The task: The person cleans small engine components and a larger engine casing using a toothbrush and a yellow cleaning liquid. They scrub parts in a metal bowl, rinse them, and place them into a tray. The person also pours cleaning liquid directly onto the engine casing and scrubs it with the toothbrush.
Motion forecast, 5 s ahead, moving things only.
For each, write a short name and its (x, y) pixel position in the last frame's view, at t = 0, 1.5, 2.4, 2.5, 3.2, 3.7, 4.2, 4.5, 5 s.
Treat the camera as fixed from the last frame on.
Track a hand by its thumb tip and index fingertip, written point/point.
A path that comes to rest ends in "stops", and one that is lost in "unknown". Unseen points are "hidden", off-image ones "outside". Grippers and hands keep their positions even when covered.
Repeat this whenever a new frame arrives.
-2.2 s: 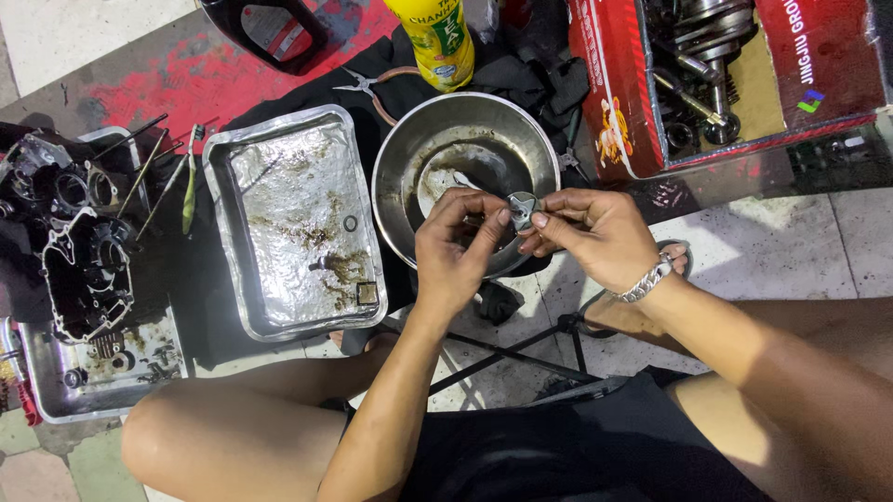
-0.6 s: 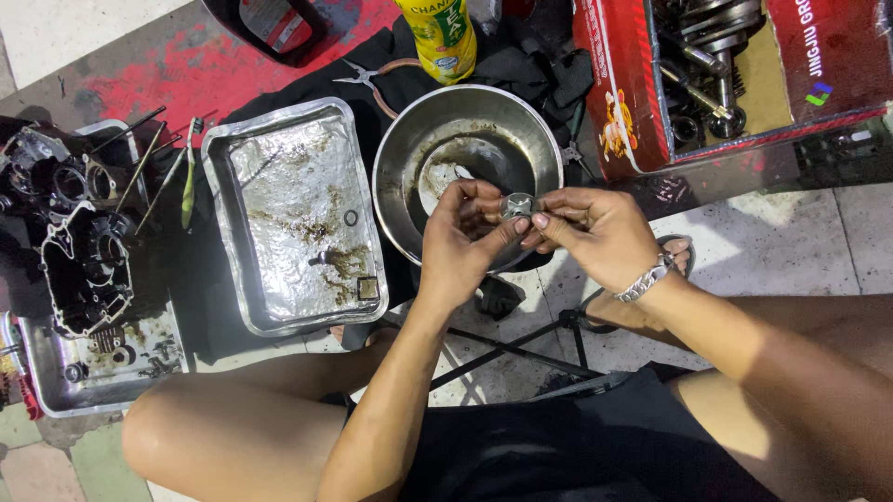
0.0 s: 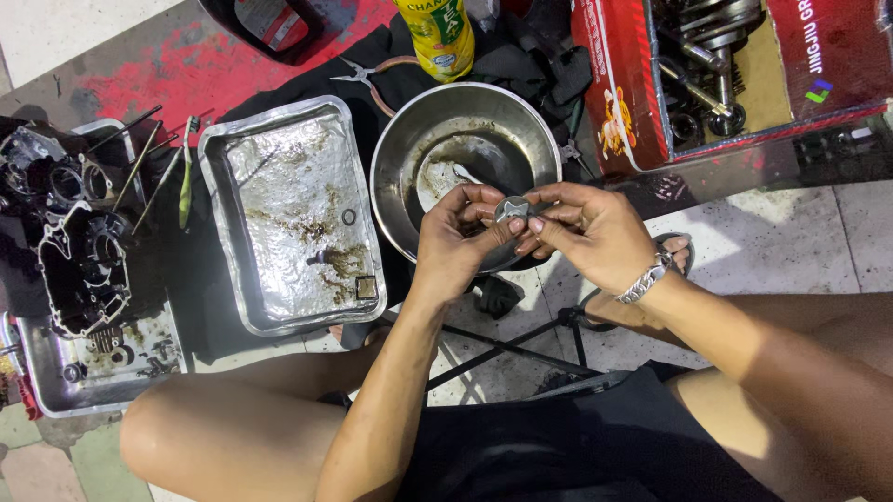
small metal part with star-shaped end: (512, 212) (511, 217) (512, 216) (512, 215) (511, 213) (497, 226) (432, 244) (391, 261) (447, 229)
left hand: (517, 224)/(502, 201) (519, 233)/(508, 210) (518, 229)/(510, 208) (516, 227)/(511, 206) (513, 227)/(508, 204) (501, 244)/(493, 212) (428, 269)/(421, 242) (383, 282)/(374, 255) (440, 256)/(428, 224)
right hand: (535, 224)/(523, 204) (533, 226)/(523, 211) (531, 234)/(526, 214) (530, 233)/(527, 213) (527, 233)/(525, 211) (522, 236)/(513, 219) (460, 255)/(454, 230) (418, 266)/(414, 243) (485, 241)/(481, 209)

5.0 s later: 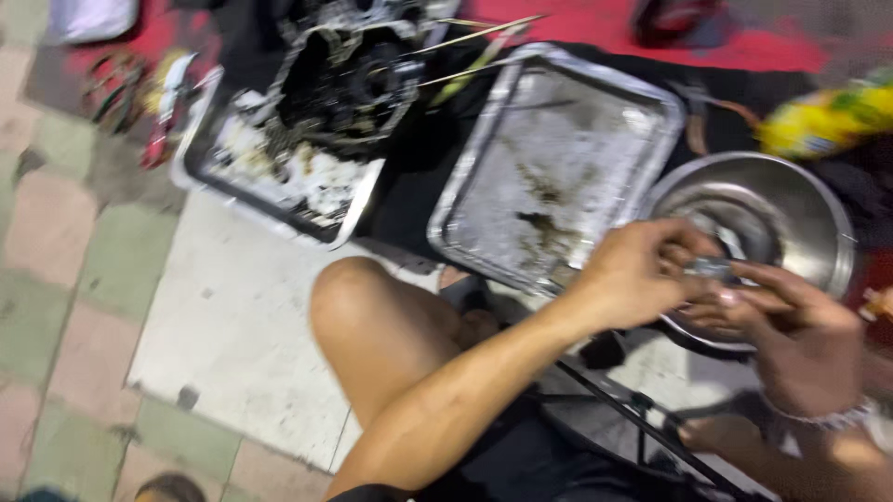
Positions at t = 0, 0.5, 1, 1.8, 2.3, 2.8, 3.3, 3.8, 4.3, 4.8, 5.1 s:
small metal part with star-shaped end: (709, 269) (691, 298) (691, 300) (688, 300) (699, 302) (697, 306) (702, 308) outside outside hidden hidden
left hand: (719, 292)/(710, 256) (689, 314)/(691, 286) (688, 317)/(693, 285) (683, 318)/(687, 281) (694, 316)/(709, 300) (683, 316)/(705, 300) (684, 320)/(708, 301) (672, 277)/(667, 269) (665, 291)/(664, 281) (669, 277)/(670, 268) (588, 135)/(588, 128)
right hand: (726, 302)/(732, 273) (709, 324)/(702, 296) (713, 322)/(706, 296) (706, 321)/(697, 298) (703, 319)/(693, 299) (699, 320)/(690, 304) (696, 319)/(687, 305) outside outside outside (835, 307)/(842, 279)

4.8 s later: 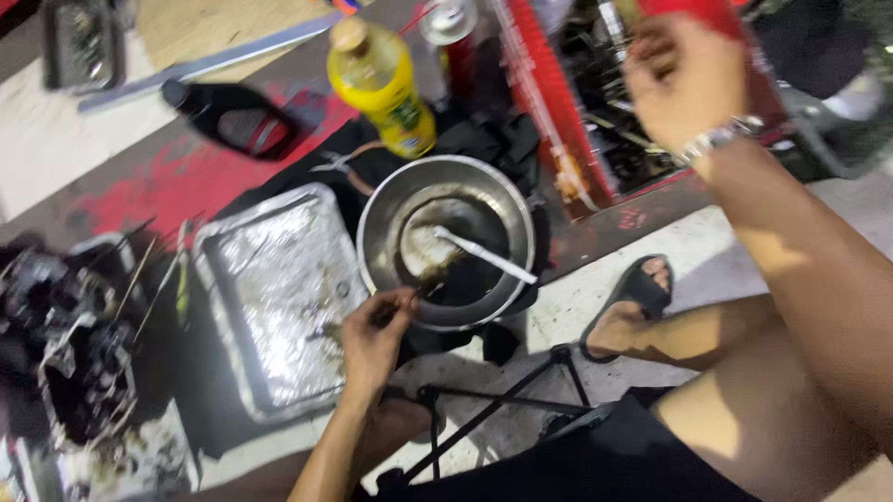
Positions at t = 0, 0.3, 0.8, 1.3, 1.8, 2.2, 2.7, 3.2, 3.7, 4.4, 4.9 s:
thin metal ring washer: (343, 289) (343, 289) (343, 289) (343, 289) (343, 289) (343, 289) (343, 289) (389, 281) (433, 274) (453, 283) (471, 291)
white toothbrush: (486, 255) (486, 255) (486, 255) (486, 255) (486, 255) (464, 250) (462, 260) (484, 250) (494, 249) (474, 257) (472, 263)
left hand: (411, 306)/(411, 297) (256, 288)/(255, 281) outside (164, 475)/(142, 466) outside/(53, 496) (213, 402)/(198, 376) (338, 296)/(333, 287) (352, 296)/(344, 280) (435, 276)/(430, 271) (444, 282)/(445, 277) (468, 290)/(463, 285)
right hand: (629, 58)/(634, 35) (464, 262)/(456, 241) (412, 334)/(406, 317) (289, 434)/(286, 419) (400, 342)/(393, 322) (505, 273)/(511, 255) (493, 286)/(492, 271) (508, 281)/(510, 263) (515, 280)/(518, 261) (494, 286)/(503, 263) (478, 295)/(479, 287)

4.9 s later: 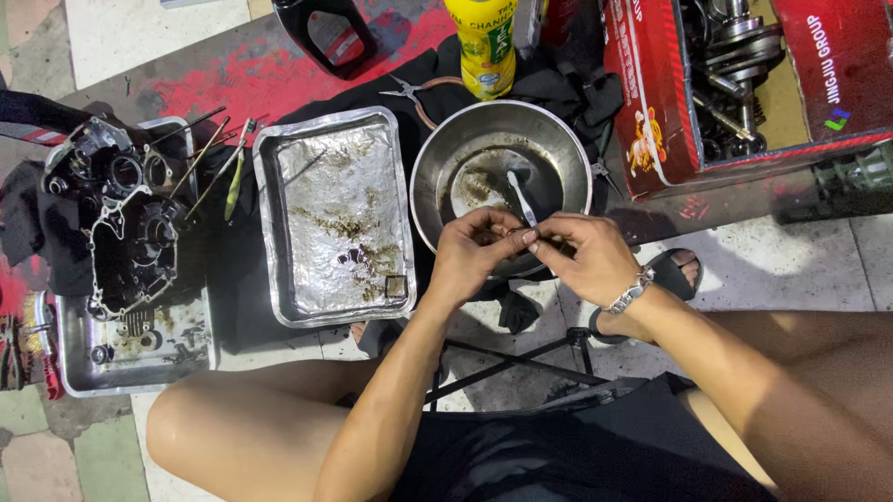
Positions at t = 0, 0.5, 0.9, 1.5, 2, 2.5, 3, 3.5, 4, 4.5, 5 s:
square mesh filter screen: (395, 286) (395, 286) (395, 286) (395, 286) (395, 286) (391, 275) (459, 239) hidden hidden hidden hidden
white toothbrush: (526, 208) (526, 208) (526, 208) (526, 208) (524, 199) (523, 200) (530, 210) (538, 207) (539, 207) (541, 210) (545, 212)
left hand: (526, 236)/(520, 231) (513, 237)/(521, 219) (503, 228)/(503, 223) (662, 94)/(651, 70) (382, 289)/(382, 269) (386, 277)/(382, 265) (446, 239)/(445, 235) (489, 250)/(486, 237) (504, 249)/(525, 229) (500, 249)/(514, 231) (502, 250)/(501, 220)
right hand: (534, 244)/(537, 236) (540, 234)/(536, 234) (538, 244)/(540, 232) (541, 268)/(545, 249) (532, 255)/(530, 239) (539, 252)/(540, 235) (546, 251)/(545, 225) (560, 252)/(556, 227) stops

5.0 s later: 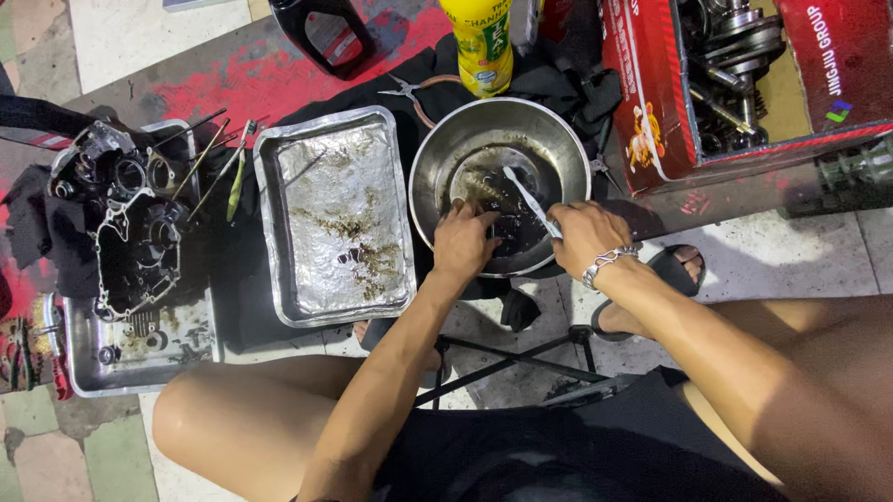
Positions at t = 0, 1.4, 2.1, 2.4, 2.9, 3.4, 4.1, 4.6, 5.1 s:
square mesh filter screen: hidden (463, 190) (471, 184) (481, 177) (482, 181) (485, 180) (486, 181) (485, 182) (481, 195)
white toothbrush: (533, 202) (528, 198) (393, 207) stops
yellow plastic bottle: (481, 40) (481, 40) (490, 9) (544, 104) (560, 223) (555, 211) (557, 224) (561, 222) (559, 233)
left hand: (497, 243)/(495, 214) (454, 192)/(450, 179) (454, 195)/(450, 181) (464, 189)/(464, 178) (469, 190)/(468, 178) (472, 189)/(471, 180) (471, 191)/(469, 182) (470, 190)/(469, 183) (476, 202)/(477, 188)
right hand: (557, 242)/(553, 219) (554, 231)/(557, 204) (469, 30)/outside (575, 181)/(616, 92) (591, 263)/(609, 206) (588, 249)/(607, 199) (590, 267)/(608, 215) (592, 262)/(613, 212) (590, 278)/(609, 224)

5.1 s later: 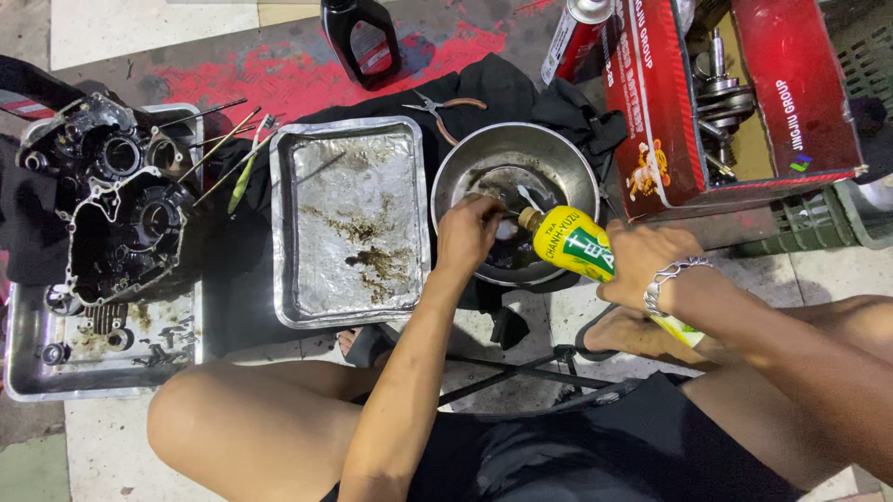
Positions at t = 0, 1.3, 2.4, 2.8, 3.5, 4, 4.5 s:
square mesh filter screen: (505, 212) (489, 206) (514, 184) (502, 182) hidden hidden hidden
yellow plastic bottle: (592, 250) (607, 73) (520, 57) stops
left hand: (498, 219)/(501, 206) (477, 219)/(478, 199) (498, 188)/(501, 173) (507, 190)/(501, 181) (591, 176)/(587, 173) (179, 303)/(196, 302) (159, 295)/(188, 301)
right hand: (611, 292)/(625, 247) (568, 122)/(618, 66) (546, 134)/(580, 67) (582, 288)/(576, 245) (587, 317)/(565, 273) (410, 312)/(407, 290) (220, 241)/(242, 237)

